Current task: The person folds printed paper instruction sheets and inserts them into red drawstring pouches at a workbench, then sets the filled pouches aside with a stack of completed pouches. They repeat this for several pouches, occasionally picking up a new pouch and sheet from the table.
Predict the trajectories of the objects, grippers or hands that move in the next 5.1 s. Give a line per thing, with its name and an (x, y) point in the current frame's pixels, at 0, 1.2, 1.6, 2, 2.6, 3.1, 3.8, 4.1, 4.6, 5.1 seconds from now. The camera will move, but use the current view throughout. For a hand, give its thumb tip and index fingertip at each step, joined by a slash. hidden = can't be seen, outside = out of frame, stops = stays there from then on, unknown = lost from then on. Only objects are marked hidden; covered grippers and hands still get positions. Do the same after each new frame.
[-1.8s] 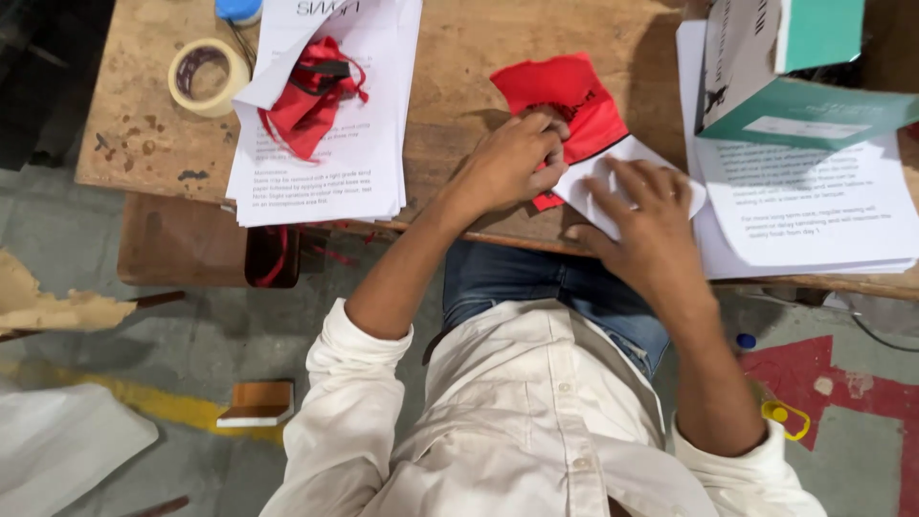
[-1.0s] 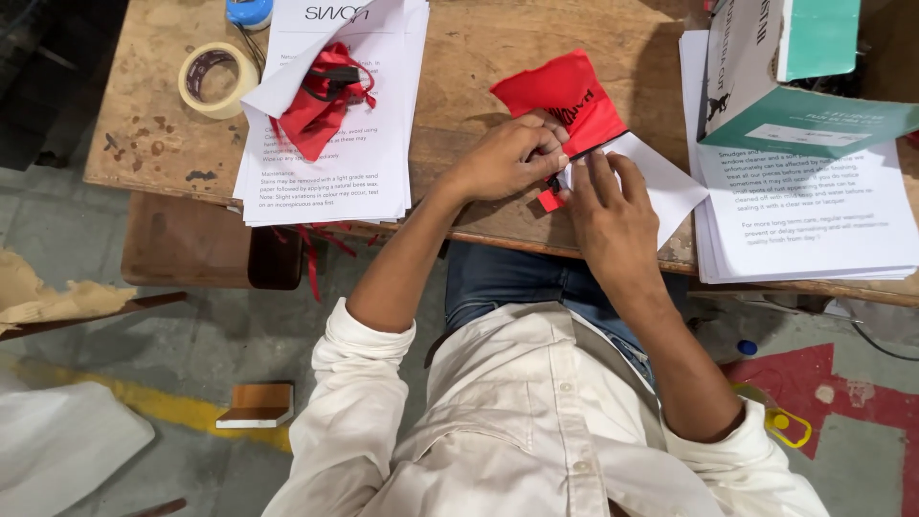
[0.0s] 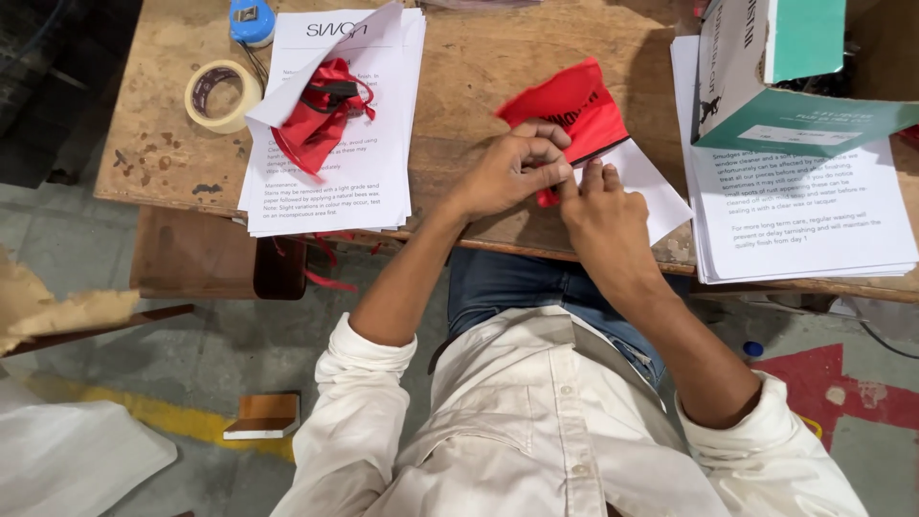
red HARDWARE drawstring pouch: (569, 111) (586, 141) (599, 141) (586, 153) (559, 133) (557, 132) (574, 152) (554, 137) (575, 139) (550, 154)
folded white instruction sheet: (639, 190) (657, 200) (621, 182) (608, 206) (614, 214) (599, 224) (597, 218) (593, 232) (591, 221) (573, 234)
left hand: (562, 169)/(561, 170) (552, 201)/(569, 163) (559, 201)/(568, 179) (561, 211)/(569, 181) (589, 166)/(600, 135) (593, 161)/(601, 141) (578, 189)/(587, 158) (591, 183)/(618, 167) (578, 194)/(586, 172) (572, 201)/(575, 182)
right hand: (582, 203)/(576, 174) (568, 187)/(580, 166) (579, 192)/(630, 145) (624, 183)/(645, 174) (622, 199)/(624, 181) (613, 228)/(612, 194) (608, 215)/(618, 192) (603, 224)/(610, 191) (600, 225)/(612, 176) (580, 216)/(587, 188)

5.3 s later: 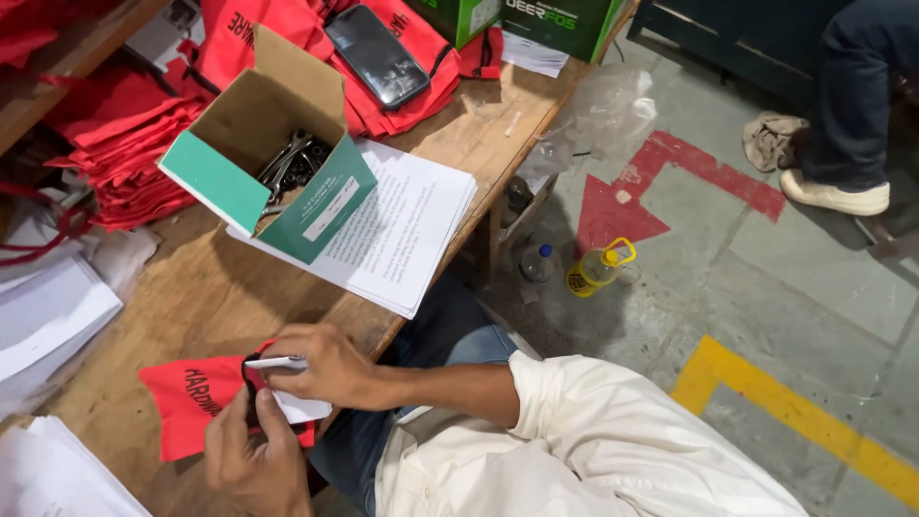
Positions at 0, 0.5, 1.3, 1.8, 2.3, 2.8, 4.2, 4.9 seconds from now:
red HARDWARE drawstring pouch: (198, 399) (198, 380) (183, 407) (209, 390) (184, 414) (185, 407) (249, 397) (548, 26)
folded white instruction sheet: (292, 391) (281, 400) (276, 403) (285, 377) (281, 383) (280, 374) hidden hidden
black smartphone: (376, 55) (376, 55) (376, 55) (376, 55) (376, 55) (376, 55) (376, 55) (416, 11)
left hand: (262, 392)/(245, 390) (255, 394)/(240, 387) (264, 394)/(246, 371) (297, 391)/(268, 388) (288, 394)/(263, 408) (282, 397)/(269, 413) (231, 400)/(161, 404) (474, 79)/(463, 25)
right hand: (275, 379)/(261, 355) (290, 397)/(278, 384) (270, 382)/(271, 364) (275, 356)/(270, 343) (285, 361)/(279, 350) (278, 357)/(279, 348) (310, 374)/(305, 351) (578, 60)/(575, 39)

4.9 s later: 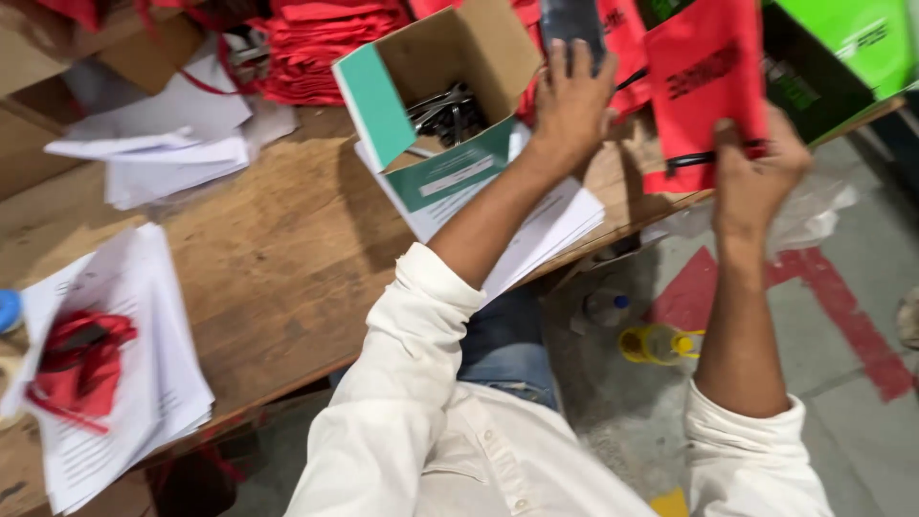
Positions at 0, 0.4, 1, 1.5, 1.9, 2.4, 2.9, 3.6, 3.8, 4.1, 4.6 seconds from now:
red HARDWARE drawstring pouch: (707, 86) (674, 65) (639, 25) (559, 33) hidden hidden hidden hidden hidden hidden hidden
flat printed Swoon instruction sheet: (132, 373) (132, 373) (132, 373) (132, 373) (132, 373) (132, 373) (132, 373) (115, 417) (103, 418) (87, 419) (150, 359)
crumpled red drawstring pouch: (80, 363) (80, 363) (80, 363) (80, 363) (80, 363) (80, 363) (87, 398) outside outside outside outside
black smartphone: (572, 23) (575, 25) (573, 22) (515, 51) hidden hidden hidden hidden hidden hidden hidden
left hand: (605, 110)/(616, 51) (615, 62)/(592, 9) (608, 82)/(604, 43) (576, 214)/(576, 178) (278, 240)/(278, 232) (164, 361)/(123, 357) (198, 369)/(153, 367) (201, 422)/(159, 396) (173, 424)/(141, 406) (146, 429)/(111, 411) (140, 382)/(83, 371)
right hand: (730, 129)/(736, 106) (680, 93)/(683, 77) (624, 50)/(658, 35) (588, 166)/(586, 158) (283, 240)/(271, 234) (225, 328)/(223, 317) (204, 343)/(207, 334) (199, 338)/(196, 332) (197, 336)/(196, 330) (137, 345)/(149, 320) (143, 351)/(138, 349)

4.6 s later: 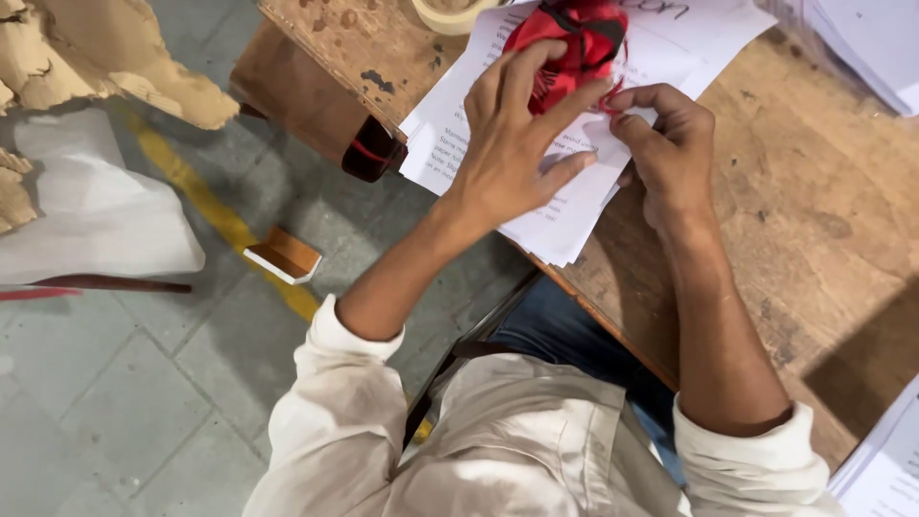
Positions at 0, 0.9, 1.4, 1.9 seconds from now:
flat printed Swoon instruction sheet: (603, 129) (705, 209) (774, 335) (740, 283)
crumpled red drawstring pouch: (567, 50) (525, 49) (656, 142) (656, 142)
left hand: (590, 163)/(601, 95) (555, 111)/(577, 76) (767, 285)/(828, 263) (758, 224)/(827, 169)
right hand: (615, 117)/(611, 102) (796, 243)/(785, 195) (841, 341)/(839, 294) (715, 281)/(774, 216)

